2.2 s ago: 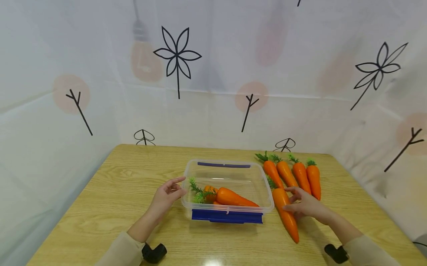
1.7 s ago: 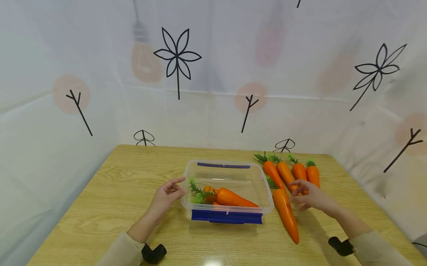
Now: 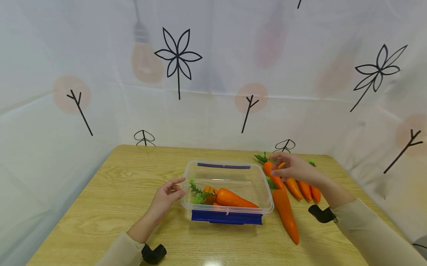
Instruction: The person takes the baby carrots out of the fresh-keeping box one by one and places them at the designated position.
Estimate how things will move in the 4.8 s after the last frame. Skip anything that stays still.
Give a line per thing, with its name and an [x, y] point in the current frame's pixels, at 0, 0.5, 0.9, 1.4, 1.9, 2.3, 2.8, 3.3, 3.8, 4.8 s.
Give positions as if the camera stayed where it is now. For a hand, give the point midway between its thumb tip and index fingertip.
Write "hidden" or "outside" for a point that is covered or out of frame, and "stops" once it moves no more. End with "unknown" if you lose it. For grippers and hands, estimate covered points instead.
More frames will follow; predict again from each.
red-orange toy carrot: [235, 199] [235, 199] [235, 199] [235, 199] [235, 199] [235, 201] [235, 195] [236, 183] [248, 179] [274, 184]
right hand: [275, 168] [261, 168] [250, 170] [237, 179] [231, 194] [230, 198] [228, 187] [233, 174] [247, 166] [277, 169]

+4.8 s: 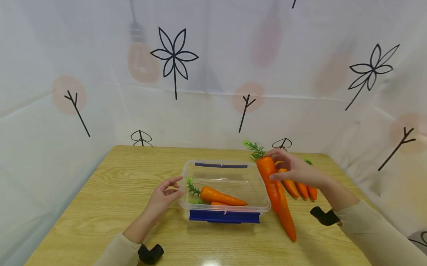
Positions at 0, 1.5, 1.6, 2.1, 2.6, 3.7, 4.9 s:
red-orange toy carrot: [270, 183] [296, 208] [297, 208] [297, 213] [296, 213] [295, 217] [295, 217]
right hand: [273, 168] [303, 191] [304, 192] [304, 197] [302, 198] [304, 172] [270, 160]

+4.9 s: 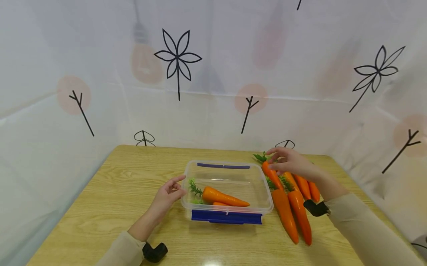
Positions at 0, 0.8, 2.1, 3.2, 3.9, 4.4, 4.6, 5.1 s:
light orange toy carrot: [224, 198] [224, 198] [224, 198] [224, 193] [226, 182] [235, 179] [241, 180] [260, 180]
right hand: [272, 161] [249, 160] [220, 184] [219, 190] [222, 175] [233, 168] [241, 167] [261, 166]

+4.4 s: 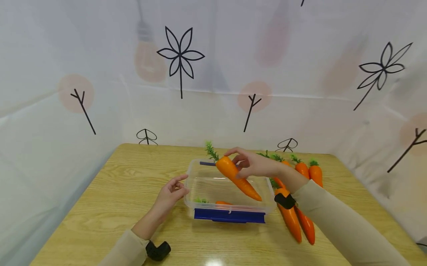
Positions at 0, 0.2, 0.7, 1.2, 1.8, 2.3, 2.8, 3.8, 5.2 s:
light orange toy carrot: [238, 177] [244, 179] [264, 179] [281, 182] [299, 189] [312, 195] [319, 204] [321, 219] [323, 225]
right hand: [236, 167] [244, 166] [265, 165] [282, 166] [302, 173] [316, 179] [323, 187] [322, 202] [326, 182]

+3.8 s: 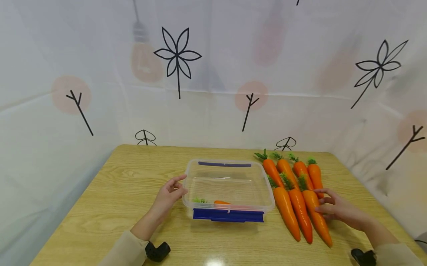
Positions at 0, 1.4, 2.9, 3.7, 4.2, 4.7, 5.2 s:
right hand: [321, 200] [324, 180] [287, 159] [254, 159] [236, 168] [229, 183] [227, 205]

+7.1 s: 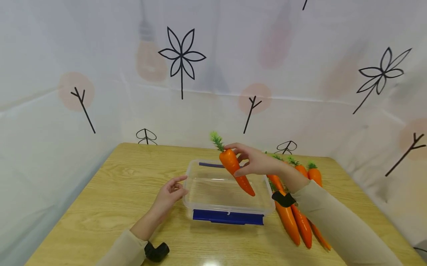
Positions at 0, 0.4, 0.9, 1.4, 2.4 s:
deep orange toy carrot: [237, 171] [249, 171] [267, 174] [284, 178] [315, 200]
right hand: [234, 162] [248, 160] [267, 162] [285, 165] [316, 182]

